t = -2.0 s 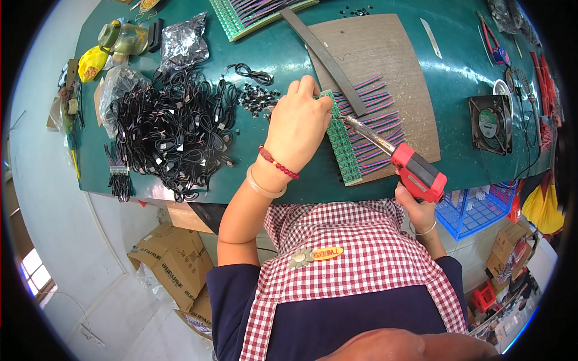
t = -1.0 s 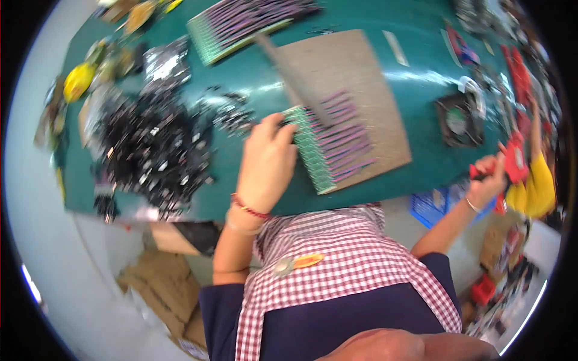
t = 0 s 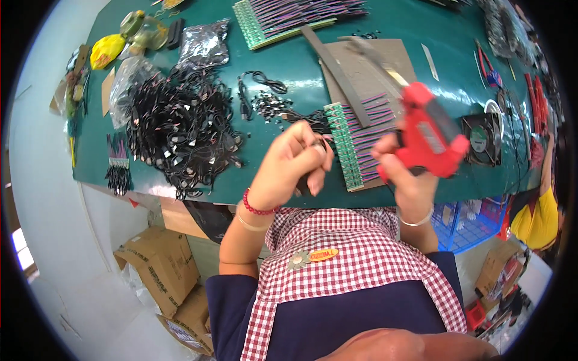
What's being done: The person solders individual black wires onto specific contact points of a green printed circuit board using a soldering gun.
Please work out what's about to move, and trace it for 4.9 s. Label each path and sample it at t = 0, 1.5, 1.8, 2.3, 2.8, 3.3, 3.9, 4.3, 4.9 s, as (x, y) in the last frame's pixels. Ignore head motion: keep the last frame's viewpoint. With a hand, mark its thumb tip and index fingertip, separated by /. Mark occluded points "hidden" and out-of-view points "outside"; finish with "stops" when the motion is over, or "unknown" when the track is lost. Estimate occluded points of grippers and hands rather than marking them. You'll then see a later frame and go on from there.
red soldering gun: (426, 131) (396, 137) (409, 150) (397, 131) (390, 124) (427, 173) (414, 184) (410, 189) (410, 191)
coiled black USB cable: (307, 176) (335, 172) (336, 170) (337, 170) (338, 165) (325, 137) (327, 140) stops
left hand: (320, 145)/(310, 145) (352, 170)/(349, 171) (352, 167)/(349, 168) (355, 168)/(354, 163) (348, 159)/(347, 154) (331, 133)/(329, 133) (332, 136)/(329, 136) stops
right hand: (386, 158)/(400, 124) (366, 166)/(371, 149) (365, 175)/(382, 141) (370, 170)/(375, 140) (366, 153)/(371, 133) (413, 189)/(406, 173) (398, 199)/(396, 187) (393, 203)/(391, 194) (390, 208)/(391, 199)

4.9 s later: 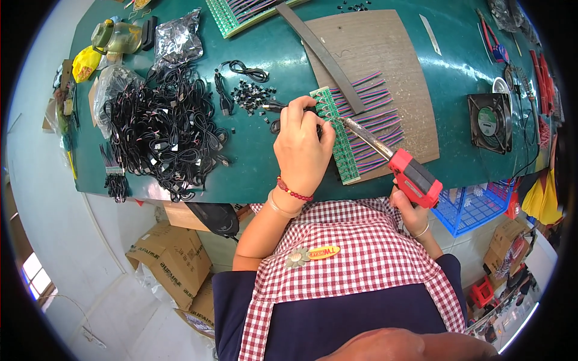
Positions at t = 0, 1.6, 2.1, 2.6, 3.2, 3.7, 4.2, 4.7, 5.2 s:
red soldering gun: (413, 178) (414, 183) (410, 184) (408, 187) (414, 187) (404, 187) (408, 187) (408, 187) (402, 187)
right hand: (392, 196)/(392, 186) (391, 197)/(394, 190) (389, 199)/(391, 193) (387, 200)/(390, 193) (389, 200)/(392, 194) (384, 201)/(388, 193) stops

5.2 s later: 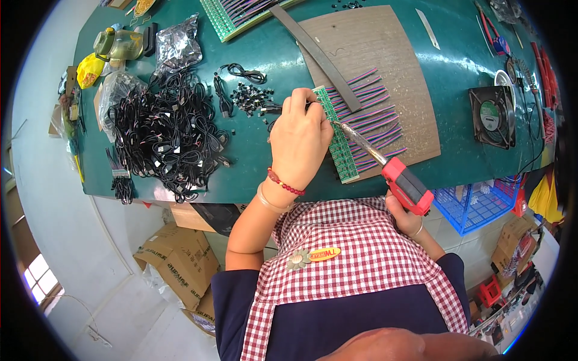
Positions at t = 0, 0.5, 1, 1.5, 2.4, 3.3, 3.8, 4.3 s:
red soldering gun: (405, 185) (410, 187) (408, 186) (434, 174) (452, 142) (423, 100) (395, 122) (395, 126)
coiled black USB cable: (223, 96) (223, 96) (223, 96) (223, 96) (285, 139) (318, 161) (328, 168) (328, 189)
left hand: (320, 123)/(317, 120) (320, 122)/(317, 119) (321, 123)/(317, 118) (320, 119)/(319, 115) (286, 129)/(290, 128) (334, 161)/(330, 158) (344, 165)/(344, 166) (345, 154)/(344, 164)
right hand: (384, 201)/(387, 193) (387, 201)/(388, 196) (386, 200)/(388, 196) (409, 186)/(410, 166) (418, 166)/(416, 134) (381, 131)/(385, 115) (367, 161)/(365, 138) (359, 158)/(357, 145)

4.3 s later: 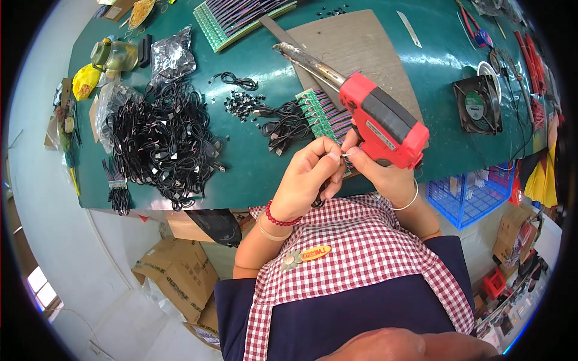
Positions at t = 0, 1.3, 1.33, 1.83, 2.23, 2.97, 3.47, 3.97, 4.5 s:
red soldering gun: (381, 120) (392, 128) (391, 126) (376, 132) (380, 117) (384, 143) (426, 140) (409, 169) (409, 172)
coiled black USB cable: (322, 185) (324, 167) (324, 165) (320, 163) (326, 155) (325, 172) (298, 126) (302, 116) (303, 115)
left hand: (336, 150)/(336, 160) (342, 163)/(343, 164) (342, 163)/(344, 164) (339, 156)/(340, 157) (339, 157)/(337, 153) (341, 171)/(339, 167) (311, 135)/(311, 131) (313, 129)/(311, 127) (313, 127)/(311, 126)
right hand: (349, 152)/(347, 141) (350, 164)/(353, 124) (349, 162)/(354, 122) (348, 156)/(355, 128) (356, 152)/(355, 142) (355, 166)/(358, 142) (397, 161)/(401, 136) (392, 191)/(392, 181) (389, 192)/(389, 186)

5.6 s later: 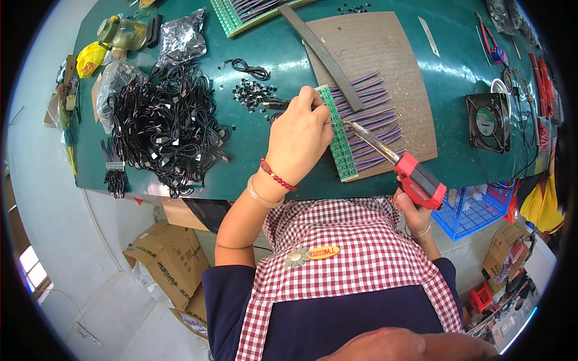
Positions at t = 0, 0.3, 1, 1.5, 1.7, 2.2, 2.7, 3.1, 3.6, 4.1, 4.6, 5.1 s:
red soldering gun: (418, 180) (416, 182) (417, 183) (411, 185) (417, 184) (425, 180) (457, 170) (463, 170) (426, 110) (415, 120) (408, 116) (399, 116)
coiled black USB cable: (248, 69) (248, 69) (248, 69) (248, 69) (248, 69) (248, 69) (248, 69) (239, 55) (348, 156) (346, 166) (338, 159) (341, 162)
left hand: (324, 123)/(322, 121) (324, 123)/(322, 122) (323, 123)/(322, 121) (322, 126)/(322, 120) (323, 128)/(322, 120) (323, 127)/(322, 120) (293, 88)/(285, 89) (248, 53)/(235, 66) (343, 150)/(338, 154) (355, 159)/(353, 151) (351, 148)/(346, 151) (353, 155)/(348, 153)
right hand: (396, 196)/(397, 192) (396, 198)/(396, 193) (396, 199)/(397, 193) (391, 201)/(393, 195) (394, 199)/(395, 194) (401, 195)/(403, 177) (435, 180)/(432, 159) (441, 182)/(437, 158) (395, 143)/(398, 109) (371, 150)/(375, 139) (369, 146)/(381, 116) (369, 151)/(371, 141)

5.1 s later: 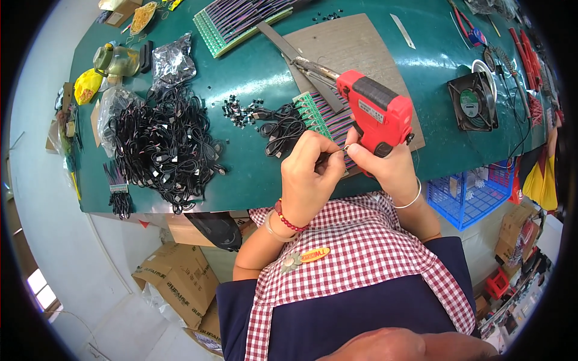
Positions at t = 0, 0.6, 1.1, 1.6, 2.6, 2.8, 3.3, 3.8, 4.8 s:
red soldering gun: (375, 109) (419, 138) (409, 176) (406, 180) (410, 181) (410, 182) (407, 184) (407, 187) (412, 185)
coiled black USB cable: (323, 160) (307, 146) (311, 147) (311, 148) (311, 146) (311, 146) (310, 144) (267, 153) hidden
left hand: (337, 153)/(331, 151) (313, 139)/(310, 139) (311, 142)/(308, 142) (312, 142)/(308, 143) (312, 142)/(310, 145) (312, 141)/(310, 145) (311, 140)/(308, 141) (310, 139)/(309, 135) unknown
right hand: (351, 147)/(352, 138) (399, 160)/(397, 140) (392, 195)/(391, 178) (389, 197)/(389, 195) (389, 199)/(389, 194) (390, 200)/(390, 195) (388, 202)/(388, 198) (387, 205)/(386, 194) (391, 202)/(390, 182)

